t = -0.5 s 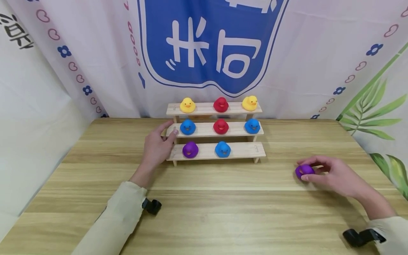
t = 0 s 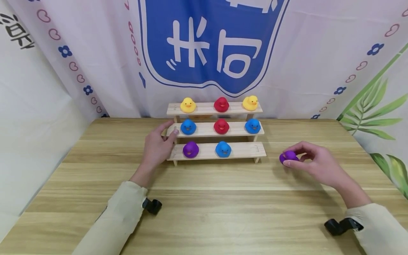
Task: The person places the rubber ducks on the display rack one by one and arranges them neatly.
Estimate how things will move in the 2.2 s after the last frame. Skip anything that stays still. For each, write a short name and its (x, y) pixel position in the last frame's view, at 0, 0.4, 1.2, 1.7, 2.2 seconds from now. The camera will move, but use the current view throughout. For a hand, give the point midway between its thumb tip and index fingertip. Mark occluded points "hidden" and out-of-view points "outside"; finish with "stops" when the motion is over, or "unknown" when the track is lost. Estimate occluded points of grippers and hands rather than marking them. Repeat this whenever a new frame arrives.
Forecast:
purple rubber duck: (289, 158) (277, 152) (256, 148) stops
right hand: (279, 157) (267, 151) (248, 147) stops

